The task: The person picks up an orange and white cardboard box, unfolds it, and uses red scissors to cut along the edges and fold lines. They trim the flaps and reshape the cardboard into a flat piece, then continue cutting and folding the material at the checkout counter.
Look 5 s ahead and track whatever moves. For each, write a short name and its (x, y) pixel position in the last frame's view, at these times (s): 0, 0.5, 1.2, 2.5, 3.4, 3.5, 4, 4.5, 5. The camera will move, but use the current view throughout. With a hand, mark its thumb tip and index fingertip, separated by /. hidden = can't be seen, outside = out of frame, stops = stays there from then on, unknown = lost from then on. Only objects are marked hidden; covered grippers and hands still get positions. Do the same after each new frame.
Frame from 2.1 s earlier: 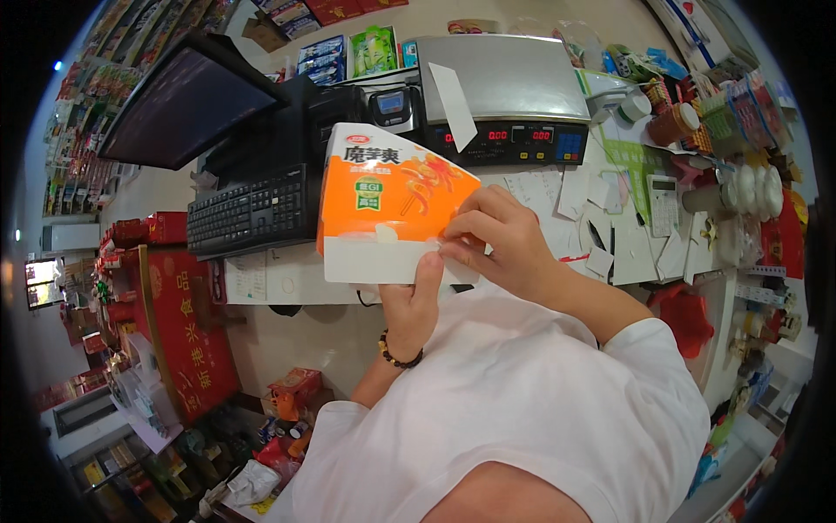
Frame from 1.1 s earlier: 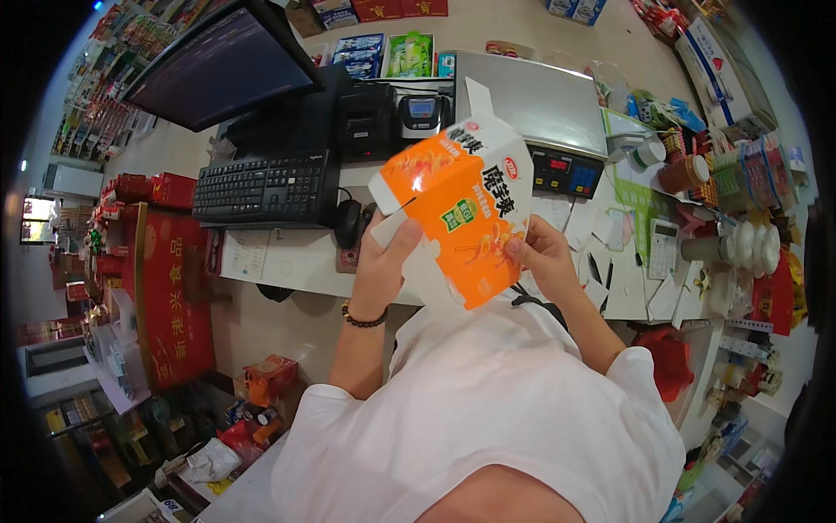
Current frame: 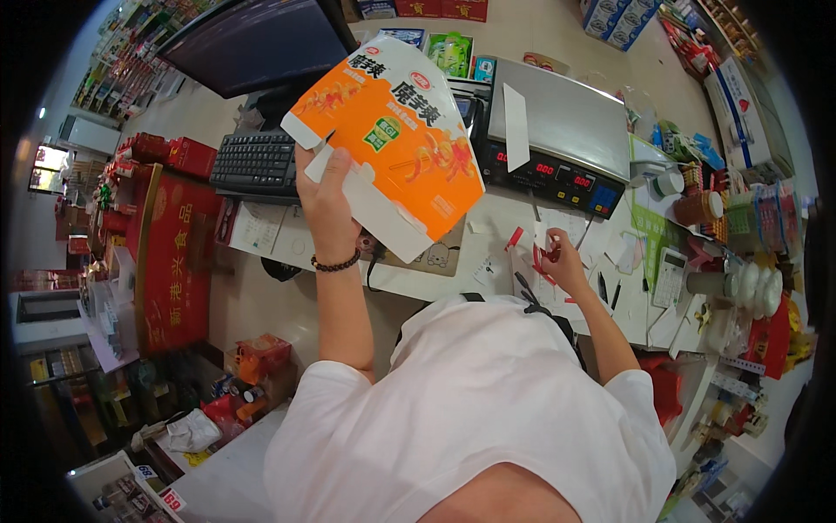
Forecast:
orange and white cardboard box: (389, 141) (406, 138) (441, 102) (484, 106) (490, 110) (490, 110) (490, 111) (493, 120) (485, 126)
red-handled scissors: (542, 248) (518, 267) (545, 262) (525, 255) (518, 258) (518, 258) (516, 265) (515, 270) (512, 272)
left hand: (345, 150)/(327, 122) (361, 139)/(347, 112) (393, 106)/(379, 72) (442, 96)/(429, 64) (449, 100)/(435, 66) (450, 100)/(437, 66) (446, 102)/(435, 67) (451, 116)/(437, 79) (443, 123)/(429, 87)
right hand: (541, 260)/(546, 232) (506, 292)/(508, 246) (533, 263)/(532, 245) (515, 267)/(499, 243) (507, 268)/(497, 250) (505, 269)/(497, 251) (501, 275)/(497, 256) (500, 278)/(496, 259) (499, 280)/(502, 260)

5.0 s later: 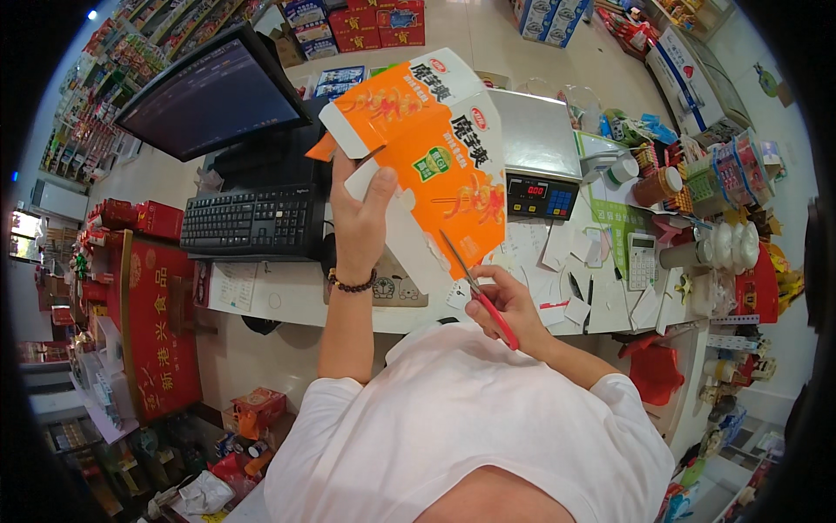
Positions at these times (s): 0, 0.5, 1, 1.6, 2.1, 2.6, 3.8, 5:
orange and white cardboard box: (428, 163) (419, 176) (417, 185) (414, 190) (419, 194) (435, 199) (452, 209) (454, 215)
red-handled scissors: (479, 294) (471, 302) (471, 308) (467, 313) (466, 314) (469, 310) (471, 301) (474, 290)
left hand: (389, 168)/(372, 134) (381, 182)/(364, 148) (385, 189)/(365, 154) (377, 197)/(361, 163) (384, 201)/(366, 167) (399, 211)/(382, 173) (424, 229)/(408, 190) (440, 243)/(424, 203)
right hand: (468, 304)/(468, 284) (462, 316)/(464, 291) (464, 323)/(460, 293) (462, 329)/(451, 288) (461, 326)/(450, 288) (461, 324)/(451, 287) (461, 312)/(456, 287) (460, 301)/(459, 280)

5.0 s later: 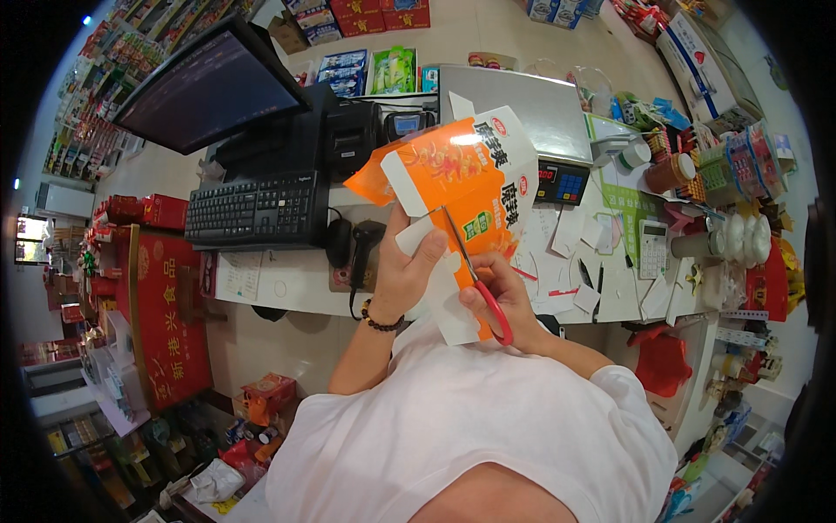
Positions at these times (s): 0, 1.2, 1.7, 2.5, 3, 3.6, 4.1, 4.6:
orange and white cardboard box: (457, 203) (435, 221) (440, 218) (409, 177) (404, 160) (373, 202) (400, 179) (410, 180)
red-handled scissors: (478, 281) (449, 286) (451, 288) (454, 289) (511, 243) (567, 162) (546, 192) (559, 207)
white cardboard strip with orange edge: hidden hidden hidden (432, 272) (463, 248) (556, 136) (559, 125) (559, 125)
left hand: (442, 233)/(426, 190) (403, 229)/(388, 189) (407, 230)/(389, 187) (372, 203)/(346, 166) (357, 200)/(329, 167) (299, 205)/(314, 201) (351, 217)/(369, 205) (372, 222)/(396, 226)
right hand: (463, 293)/(462, 271) (433, 289)/(431, 278) (434, 291)/(433, 280) (443, 305)/(445, 271) (490, 256)/(500, 221) (561, 152)/(572, 151) (538, 208)/(535, 168) (546, 180)/(546, 168)

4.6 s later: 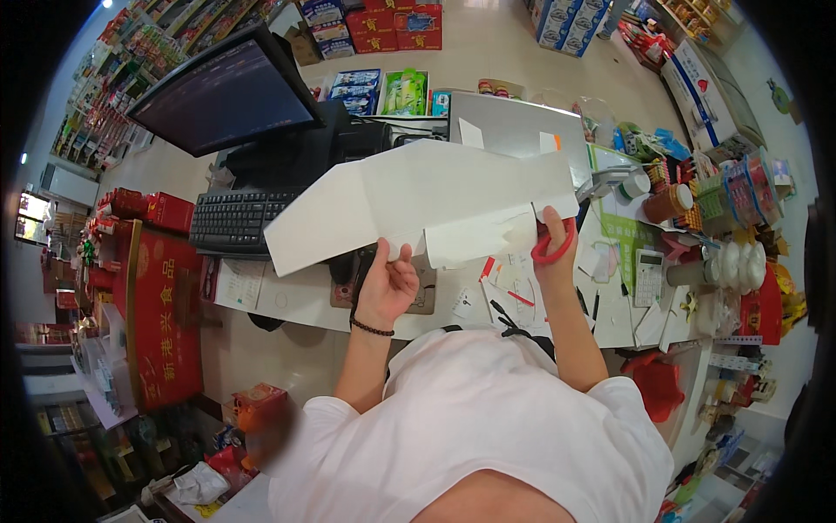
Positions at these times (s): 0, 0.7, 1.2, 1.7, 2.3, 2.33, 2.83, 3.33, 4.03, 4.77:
orange and white cardboard box: (418, 203) (407, 223) (388, 225) (396, 244) (395, 248) (396, 247) (396, 246) (395, 255) (392, 260) (390, 265)
red-handled scissors: (559, 235) (557, 229) (518, 268) (522, 277) (523, 285) (523, 285) (521, 289) (519, 296) (516, 299) (511, 295)
left hand: (378, 241)/(401, 246) (357, 251)/(355, 236) (342, 254)/(337, 237) (352, 270)/(341, 247) (350, 274)/(339, 247) (350, 275)/(338, 247) (348, 276)/(333, 246) (350, 282)/(330, 251) (349, 288)/(330, 255) (361, 290)/(348, 261)
right hand: (549, 209)/(549, 198) (553, 224)/(544, 208) (504, 278)/(500, 249) (501, 291)/(500, 257) (502, 288)/(502, 265) (502, 288)/(502, 266) (501, 291)/(500, 271) (501, 292)/(498, 281) (497, 293)/(495, 286) (498, 293)/(496, 299)

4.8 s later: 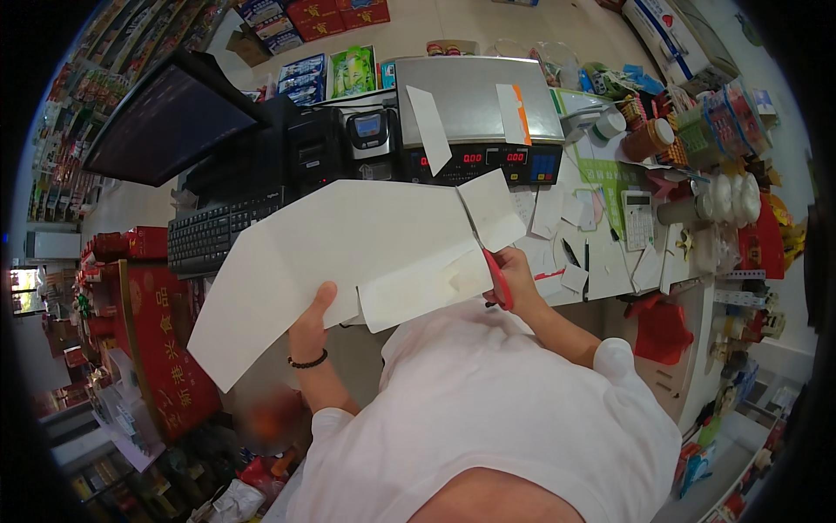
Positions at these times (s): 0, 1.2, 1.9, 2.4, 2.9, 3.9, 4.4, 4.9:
orange and white cardboard box: (355, 254) (379, 199) (415, 193) (391, 200) (372, 207) (346, 201) (350, 205) (352, 205)
red-handled scissors: (490, 261) (519, 168) (543, 135) (480, 112) (420, 139) (447, 252) (448, 253) (451, 259)
left hand: (330, 286)/(313, 259) (363, 247)/(361, 228) (345, 215)/(357, 221) (323, 202)/(336, 186) (322, 196)/(342, 188) (280, 189)/(283, 177) (292, 201)/(293, 188) (297, 203)/(299, 191)
right hand: (475, 262)/(475, 268) (501, 157)/(506, 145) (512, 137)/(500, 112) (462, 110)/(443, 108) (393, 127)/(370, 129) (421, 261)/(409, 230) (424, 261)/(415, 229) (426, 265)/(416, 233)

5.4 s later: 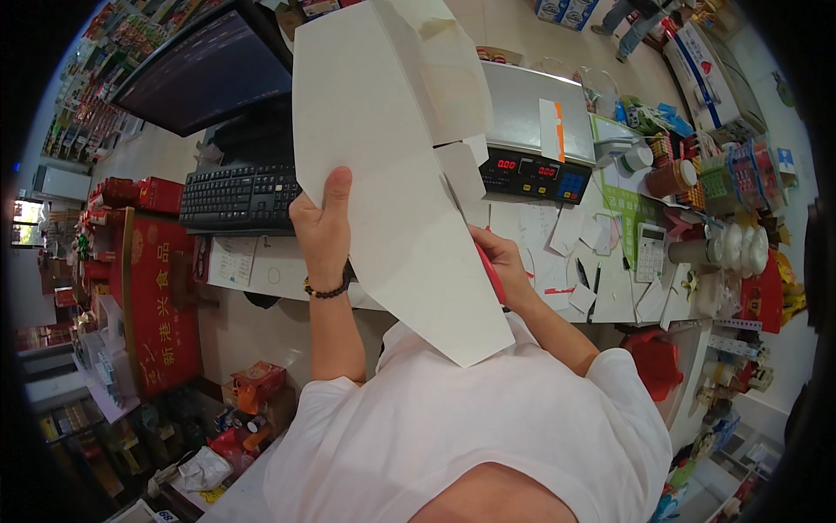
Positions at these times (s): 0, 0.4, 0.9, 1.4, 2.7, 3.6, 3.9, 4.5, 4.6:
orange and white cardboard box: (396, 183) (397, 181) (410, 184) (412, 187) (428, 200) (429, 194) stops
red-handled scissors: (482, 258) (486, 262) (489, 261) hidden (481, 226) (481, 219) (480, 221) (473, 212) (474, 212)
left hand: (344, 171)/(344, 164) (358, 170)/(353, 165) (374, 175)/(367, 169) (378, 179)/(371, 174) (399, 182)/(395, 178) stops
right hand: (457, 257)/(450, 225) (456, 252)/(450, 225) (458, 244)/(450, 217) (458, 246)/(453, 223) (456, 219)/(450, 190) (456, 215)/(450, 191) (456, 215)/(449, 192) (453, 203)/(450, 180) (452, 203)/(449, 180)

